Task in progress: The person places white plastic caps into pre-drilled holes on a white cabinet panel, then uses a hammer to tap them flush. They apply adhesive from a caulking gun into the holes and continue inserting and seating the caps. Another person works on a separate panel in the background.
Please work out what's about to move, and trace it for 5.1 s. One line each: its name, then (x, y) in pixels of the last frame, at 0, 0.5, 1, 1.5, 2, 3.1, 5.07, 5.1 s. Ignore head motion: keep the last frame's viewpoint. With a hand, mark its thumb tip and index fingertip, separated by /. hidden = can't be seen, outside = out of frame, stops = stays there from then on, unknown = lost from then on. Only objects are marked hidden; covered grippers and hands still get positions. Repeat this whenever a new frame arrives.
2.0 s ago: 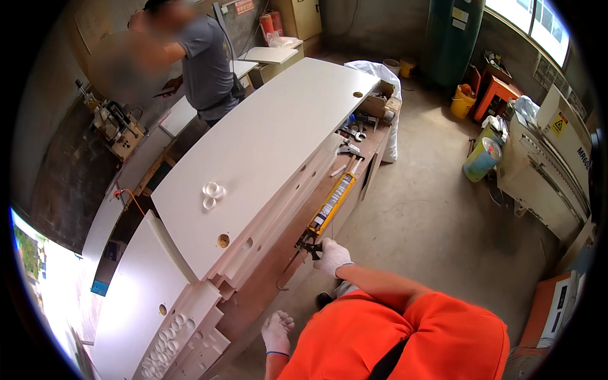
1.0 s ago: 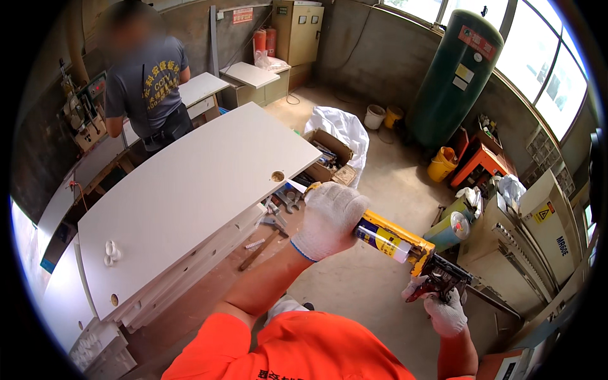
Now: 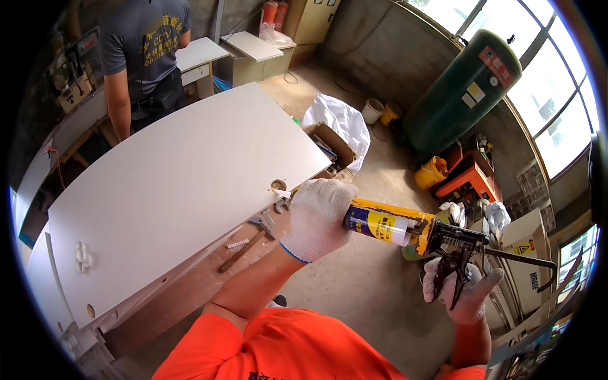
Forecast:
yellow caulking gun: (410, 230) (370, 266) (191, 321) (146, 329) (131, 339) hidden hidden hidden
left hand: (347, 208)/(351, 197) (285, 256)/(291, 238) (142, 314)/(121, 311) (119, 316)/(100, 311) (118, 318)/(99, 312) unknown
right hand: (498, 265)/(431, 269) (404, 297)/(388, 281) (269, 353)/(250, 321) outside/(210, 341) outside/(205, 371) unknown

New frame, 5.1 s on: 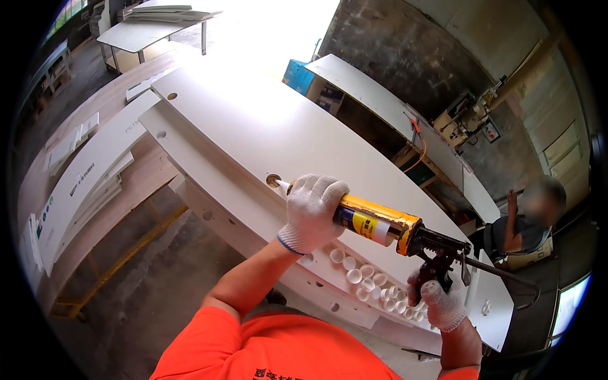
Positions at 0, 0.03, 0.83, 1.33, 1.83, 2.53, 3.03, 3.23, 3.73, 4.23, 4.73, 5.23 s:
yellow caulking gun: (386, 225) (386, 226) (311, 147) (241, 99) (238, 95) (353, 352) outside outside (426, 330) (435, 338) stops
white plastic cap: (484, 310) (484, 310) (484, 310) (484, 310) (484, 310) (484, 310) (484, 310) (484, 310) (484, 310) (486, 310) (473, 327) hidden
white plastic cap: (488, 309) (488, 309) (488, 309) (488, 309) (488, 309) (488, 309) (488, 309) (488, 309) (488, 309) (491, 311) (497, 325) (498, 347)
left hand: (342, 204)/(344, 191) (342, 204)/(344, 191) (255, 124)/(254, 107) (207, 94)/(201, 80) (205, 94)/(200, 79) (382, 319)/(403, 327) (346, 372)/(357, 369) (350, 361)/(357, 355) (407, 361)/(412, 358) (479, 313)/(482, 308) (466, 327)/(468, 325) (455, 333)/(466, 322)
right hand: (435, 279)/(416, 276) (445, 279)/(418, 275) (353, 193)/(327, 194) (241, 109)/(246, 130) (282, 59)/(237, 110) outside/(332, 369) outside outside (409, 327)/(411, 331) (485, 312)/(487, 308) (492, 326)/(493, 323) (495, 348)/(495, 347)

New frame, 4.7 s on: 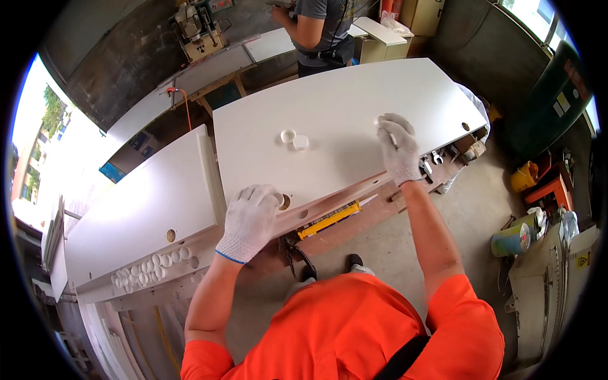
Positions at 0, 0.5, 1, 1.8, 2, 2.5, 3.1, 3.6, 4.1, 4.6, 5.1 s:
white plastic cap: (379, 123) (470, 123) (461, 126) stops
white plastic cap: (288, 137) (288, 137) (288, 137) (193, 198) (174, 212) (136, 243) (153, 308) (145, 329) (106, 300) (91, 274) hidden
white plastic cap: (301, 142) (301, 142) (301, 142) (301, 142) (296, 145) (251, 184) (268, 165) (178, 231) (176, 232) (173, 233) (171, 235)
left hand: (275, 209)/(276, 202) (286, 222)/(272, 199) (287, 226)/(268, 202) (285, 146)/(290, 127) (276, 150)/(279, 145) (134, 241)/(144, 239) (153, 308)/(158, 305) (145, 329)/(148, 328) (109, 303)/(111, 302) (96, 277)/(95, 275) (106, 284)/(96, 271)
right hand: (382, 130)/(380, 124) (473, 127)/(472, 124) (461, 144)/(460, 131) (319, 140)/(317, 126) (302, 146)/(299, 138) (262, 184)/(267, 178) (273, 168)/(277, 159) (190, 229)/(191, 225) (185, 240)/(191, 236) (194, 236)/(200, 227) (143, 287)/(136, 280)

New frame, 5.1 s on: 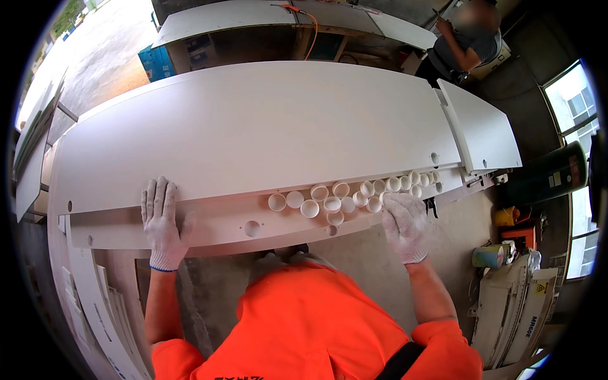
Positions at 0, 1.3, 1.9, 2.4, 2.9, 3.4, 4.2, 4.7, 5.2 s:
handful of white plastic caps: (318, 201) (318, 201) (318, 201) (318, 201) (329, 194) (329, 203) (329, 207) (328, 201) (324, 194)
left hand: (186, 212)/(171, 183) (74, 205)/(74, 205) (81, 205)/(72, 198) (86, 182)/(74, 180) (322, 224)/(322, 189) (322, 217)/(326, 190) (321, 219)/(329, 187) (319, 214)/(328, 187) (330, 191)/(328, 169)
right hand: (387, 211)/(388, 201) (323, 234)/(323, 229) (338, 239)/(344, 236) (374, 227)/(390, 215) (331, 223)/(342, 192) (324, 229)/(337, 194) (317, 221)/(342, 190) (318, 211)/(337, 189) (334, 191)/(339, 180)

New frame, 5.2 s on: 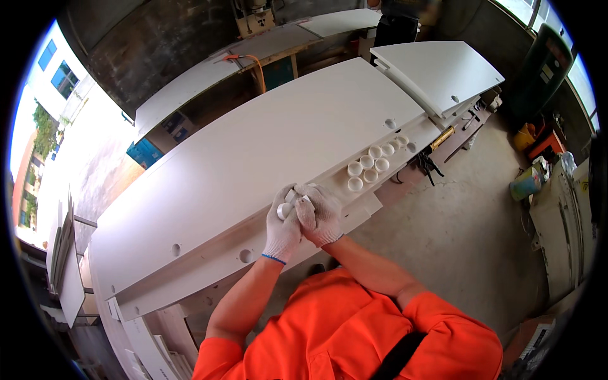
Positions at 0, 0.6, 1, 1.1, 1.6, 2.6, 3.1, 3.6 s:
handful of white plastic caps: (295, 206) (303, 195) (299, 202) (297, 202) (331, 206) (508, 183) (518, 148) (510, 106)
left hand: (299, 202)/(293, 185) (301, 195)/(301, 186) (296, 195)/(291, 182) (291, 194)/(290, 183) (344, 203)/(338, 189) (510, 189)/(510, 178) (523, 151)/(522, 145) (514, 108)/(511, 104)
right hand: (298, 201)/(300, 190) (318, 186)/(306, 186) (325, 189)/(305, 189) (324, 187)/(304, 189) (360, 199)/(342, 190) (518, 190)/(511, 176) (522, 157)/(517, 148) (516, 109)/(510, 105)

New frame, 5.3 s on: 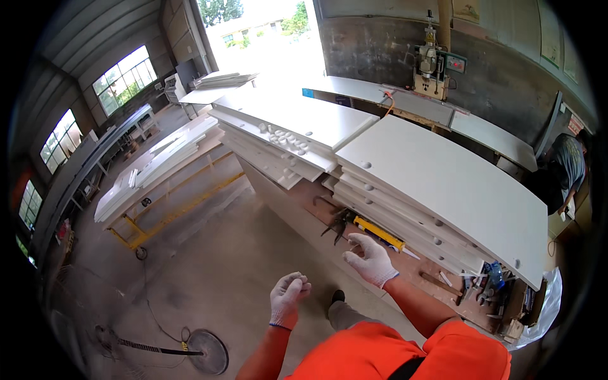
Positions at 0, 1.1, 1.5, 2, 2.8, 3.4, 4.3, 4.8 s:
handful of white plastic caps: (288, 141) (288, 141) (277, 145) (274, 151) (276, 151) (281, 148) (325, 183) (434, 336)
left hand: (297, 280)/(299, 274) (273, 144)/(267, 130) (275, 159)/(277, 134) (275, 154)/(279, 138) (272, 155)/(279, 141) (278, 151)/(283, 143) (320, 186)/(332, 182) (433, 340)/(443, 337)
right hand: (346, 256)/(352, 237) (276, 162)/(290, 141) (276, 162)/(285, 140) (278, 156)/(282, 141) (276, 155)/(281, 143) (283, 153)/(285, 145) (322, 187)/(331, 181) (428, 338)/(442, 336)

